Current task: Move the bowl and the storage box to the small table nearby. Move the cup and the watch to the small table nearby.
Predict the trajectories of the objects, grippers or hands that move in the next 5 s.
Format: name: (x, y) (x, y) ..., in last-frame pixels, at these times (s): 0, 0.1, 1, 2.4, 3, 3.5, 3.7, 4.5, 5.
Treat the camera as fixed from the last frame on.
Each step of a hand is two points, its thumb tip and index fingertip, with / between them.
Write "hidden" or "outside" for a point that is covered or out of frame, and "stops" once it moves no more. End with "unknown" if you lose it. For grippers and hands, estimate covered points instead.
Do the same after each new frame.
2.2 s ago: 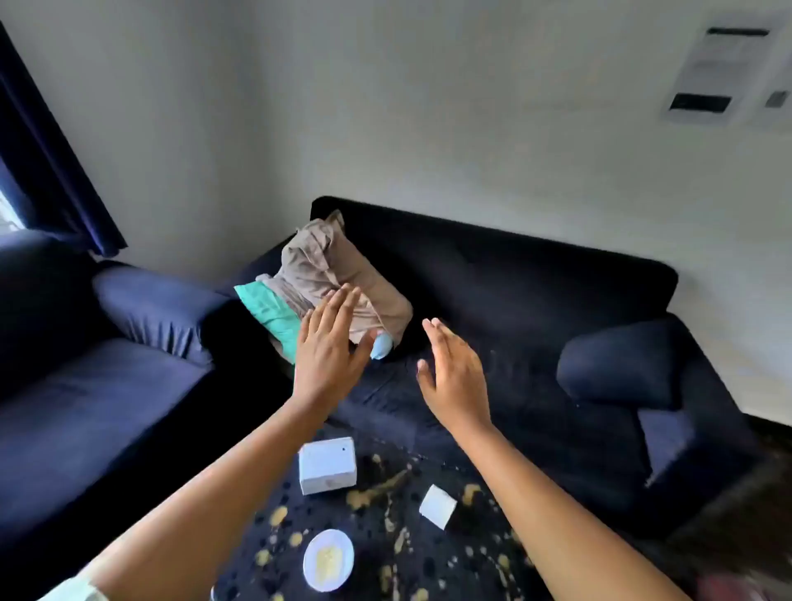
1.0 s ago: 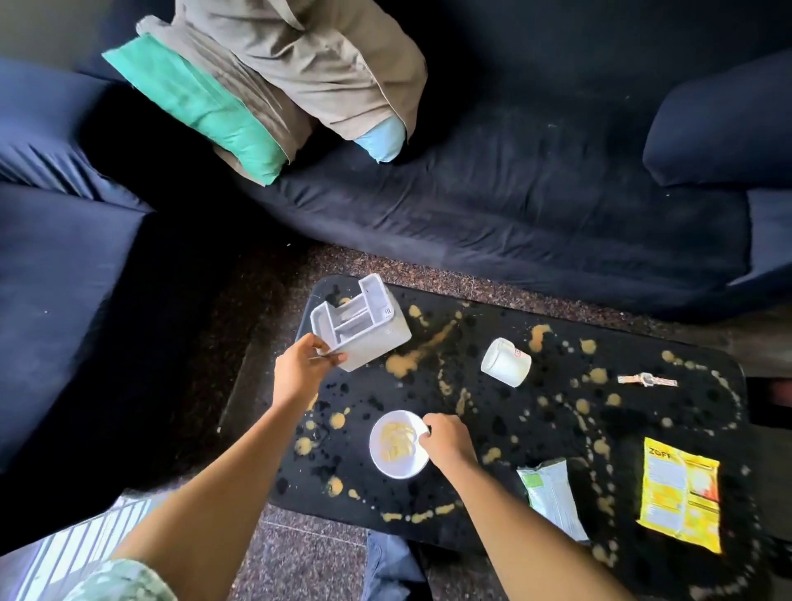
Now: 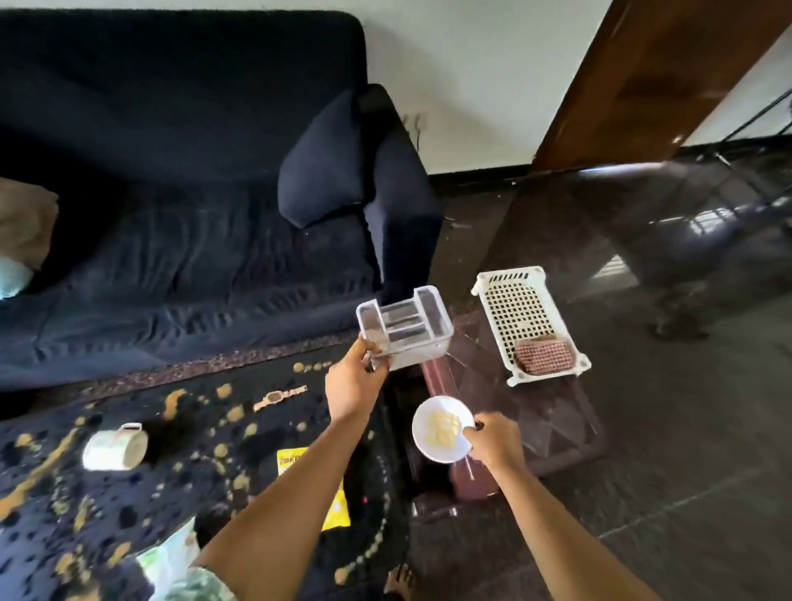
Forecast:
gray plastic storage box: (406, 328) (439, 320) (464, 342) (459, 337) stops
white bowl with food: (443, 429) (467, 414) (486, 400) (481, 388) stops
white mug: (115, 449) (115, 449) (115, 449) (115, 449) (148, 444) (121, 444) (122, 450) (496, 448) (493, 451)
rose gold wristwatch: (276, 397) (276, 397) (276, 397) (276, 397) (260, 405) (264, 399) (286, 405) (547, 454) (535, 442)
left hand: (388, 358)/(377, 355) (422, 347)/(412, 343) (435, 349)/(435, 339) (99, 514)/(92, 518) (130, 423)/(126, 458) (118, 425)/(112, 440) (144, 439)/(115, 436) (513, 473)/(506, 422) (492, 471)/(511, 427)
right hand: (467, 431)/(470, 431) (489, 420)/(491, 422) (507, 417)/(505, 424) (252, 491)/(256, 479) (271, 394)/(265, 389) (264, 401)/(268, 393) (277, 410)/(282, 401) (531, 453)/(548, 456) (533, 451)/(531, 438)

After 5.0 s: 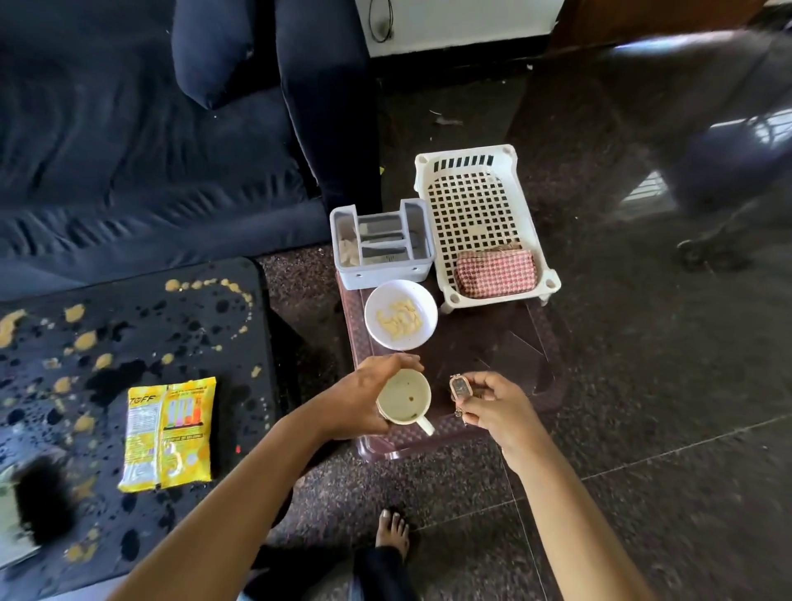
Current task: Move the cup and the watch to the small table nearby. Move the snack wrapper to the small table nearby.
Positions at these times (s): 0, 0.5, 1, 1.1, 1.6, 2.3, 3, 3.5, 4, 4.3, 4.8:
rose gold wristwatch: (460, 388) (437, 376) (430, 368) (431, 367) (437, 389) stops
green and white snack packet: (15, 518) (15, 518) (15, 518) (15, 518) (15, 518) (2, 516) (5, 516) (93, 416) (386, 333) (397, 347) (491, 342)
yellow snack packet: (168, 434) (168, 434) (168, 434) (168, 434) (168, 434) (166, 434) (144, 439) (218, 370) (496, 338) (492, 352) (482, 359)
left hand: (391, 424)/(423, 367) (402, 418)/(409, 357) (402, 416)/(408, 352) (401, 411)/(409, 350) (251, 431)/(226, 370) outside outside (94, 445)/(53, 427) (426, 382)/(396, 325) (449, 394)/(406, 331) (507, 376)/(502, 323)
right hand: (456, 401)/(457, 383) (437, 389)/(437, 376) (429, 379)/(439, 384) (431, 380)/(440, 385) (297, 391)/(294, 386) (165, 437)/(217, 416) (133, 441)/(157, 428) (225, 393)/(228, 364) (523, 351)/(504, 336) (487, 400)/(491, 349) (524, 330)/(494, 343)

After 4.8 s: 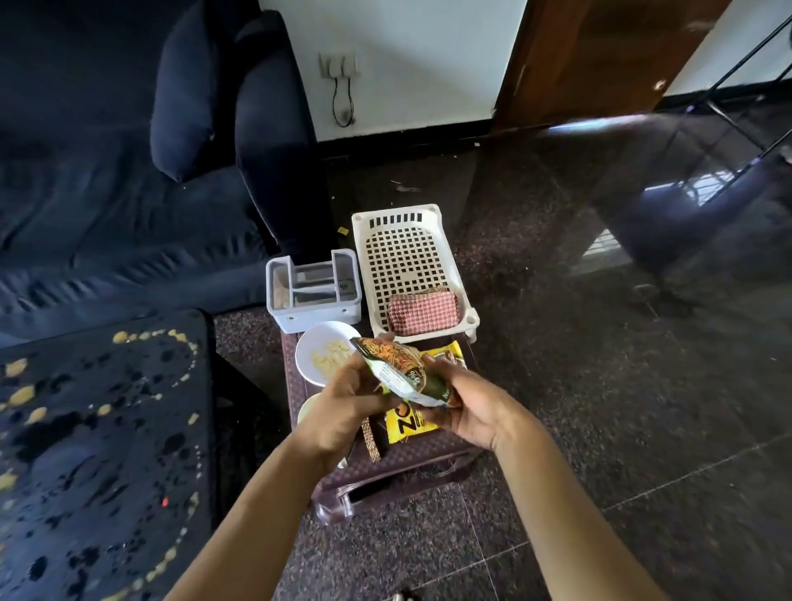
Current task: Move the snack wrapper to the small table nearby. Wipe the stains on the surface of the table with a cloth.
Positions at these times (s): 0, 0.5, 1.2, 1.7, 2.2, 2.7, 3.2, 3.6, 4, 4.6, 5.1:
green and white snack packet: (402, 372) (426, 388) (433, 390) stops
red checkered cloth: (423, 312) (423, 312) (414, 312) (419, 306) (192, 389) (60, 390) (175, 324) (158, 331) (148, 325) (172, 312) (167, 314)
left hand: (404, 398)/(403, 351) (421, 402)/(379, 360) (407, 354)/(394, 330) (405, 351)/(393, 321) (193, 379)/(213, 379) (61, 403)/(63, 390) (160, 341)/(159, 329) (94, 369)/(81, 336) (104, 374)/(85, 343) stops
right hand: (421, 357)/(404, 373) (426, 383)/(460, 350) (425, 319)/(416, 277) (409, 311)/(413, 294) (174, 355)/(204, 356) (61, 375)/(58, 376) (183, 304)/(207, 301) (154, 322)/(173, 295) (141, 338)/(164, 311) (169, 323)/(190, 293) (162, 325)/(185, 294)

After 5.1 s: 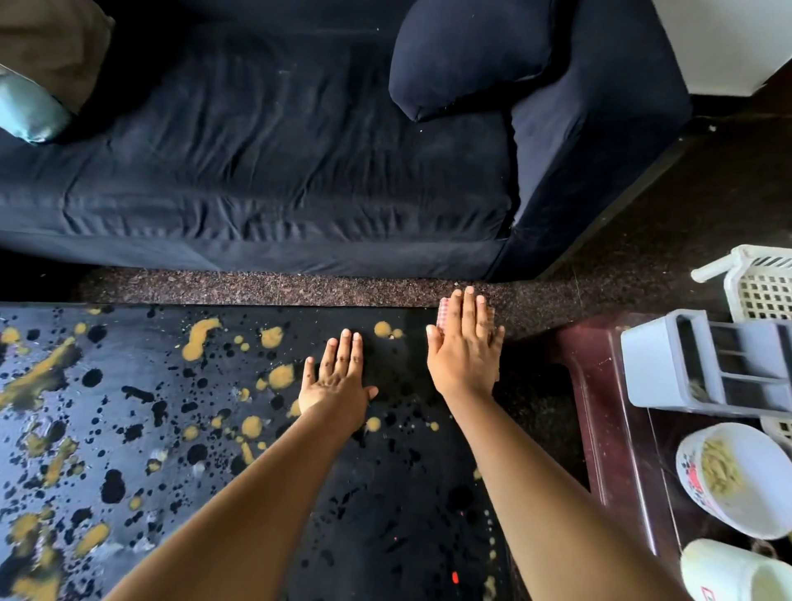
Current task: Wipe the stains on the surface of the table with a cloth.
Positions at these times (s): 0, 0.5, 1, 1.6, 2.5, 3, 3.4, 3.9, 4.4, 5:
red checkered cloth: (445, 317) (444, 317) (435, 326) (390, 361) (412, 383) (398, 394) (393, 419) (400, 440) (385, 474) (410, 499)
left hand: (371, 381)/(352, 331) (370, 382)/(351, 332) (371, 381)/(351, 333) (369, 381)/(351, 334) (370, 382)/(351, 334) (371, 381)/(351, 334) (371, 379)/(352, 333) (366, 587)/(357, 503) (372, 538)/(359, 471) (371, 537)/(360, 471)
right hand: (434, 328)/(464, 295) (434, 330)/(454, 297) (421, 340)/(446, 307) (381, 378)/(394, 339) (404, 400)/(423, 360) (392, 415)/(406, 372) (386, 439)/(403, 396) (393, 464)/(412, 416) (380, 502)/(395, 448) (410, 530)/(424, 472)

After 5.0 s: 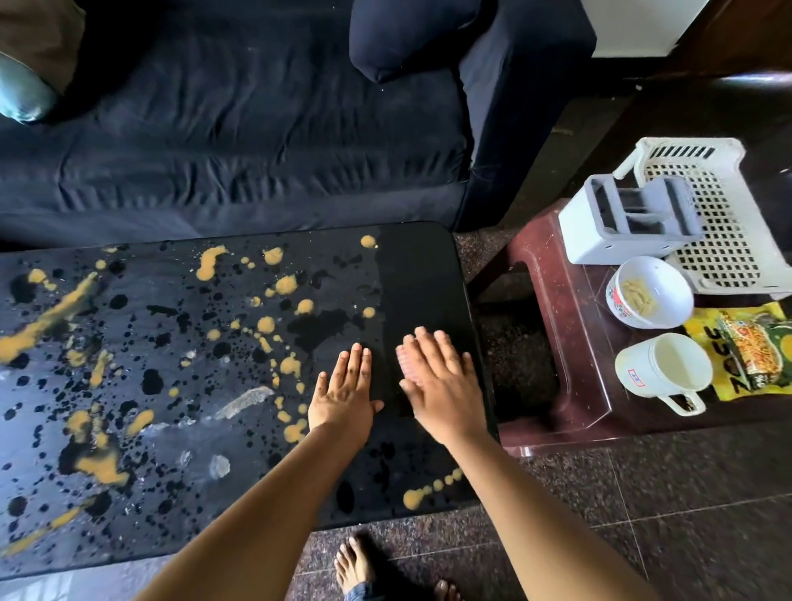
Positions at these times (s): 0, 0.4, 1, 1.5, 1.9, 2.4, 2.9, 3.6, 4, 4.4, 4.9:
red checkered cloth: (405, 361) (393, 387) (448, 389) (463, 406) (426, 435) (436, 457) (419, 466) (444, 453) (441, 450) (399, 393) (390, 244)
left hand: (377, 392)/(361, 344) (377, 394)/(362, 347) (375, 394)/(361, 347) (376, 395)/(361, 348) (381, 401)/(373, 356) (371, 454)/(364, 396) (370, 453)/(365, 393) (369, 455)/(364, 394) (366, 450)/(363, 392) (356, 418)/(365, 388) (327, 281)/(325, 244)
right hand: (407, 381)/(414, 340) (396, 410)/(398, 367) (443, 406)/(455, 367) (457, 424)/(471, 384) (431, 456)/(434, 409) (436, 481)/(444, 433) (421, 491)/(426, 440) (439, 477)/(451, 429) (431, 471)/(450, 428) (395, 411)/(404, 372) (393, 265)/(398, 237)

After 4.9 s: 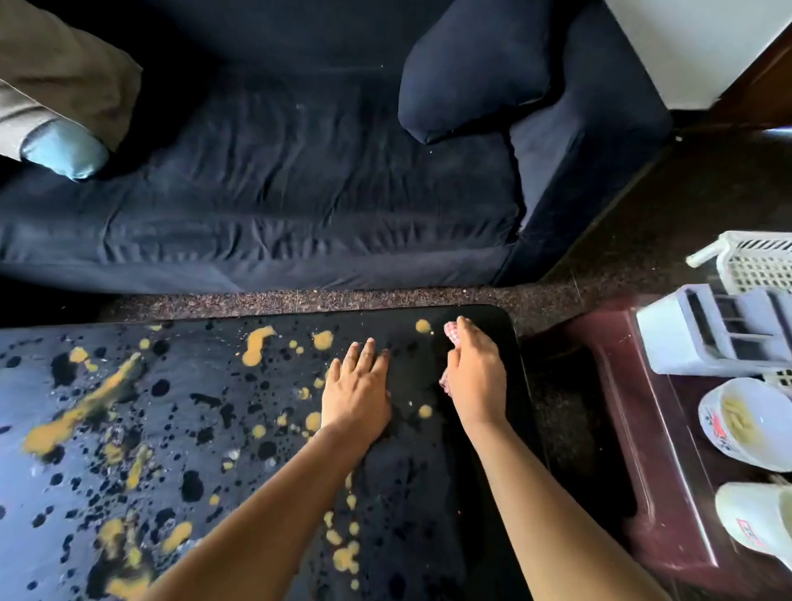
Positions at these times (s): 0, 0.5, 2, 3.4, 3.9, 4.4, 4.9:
red checkered cloth: (452, 337) (419, 334) (437, 332) (430, 386) (426, 402) (426, 429) (367, 464)
left hand: (386, 381)/(384, 337) (382, 358)/(370, 309) (375, 375)/(353, 310) (374, 379)/(352, 312) (324, 452)/(301, 397) (302, 521)/(289, 466) (304, 530)/(295, 460)
right hand: (454, 361)/(461, 330) (389, 333)/(396, 297) (430, 328)/(444, 296) (424, 394)/(442, 357) (415, 416)/(437, 377) (406, 450)/(434, 410) (365, 495)/(371, 436)

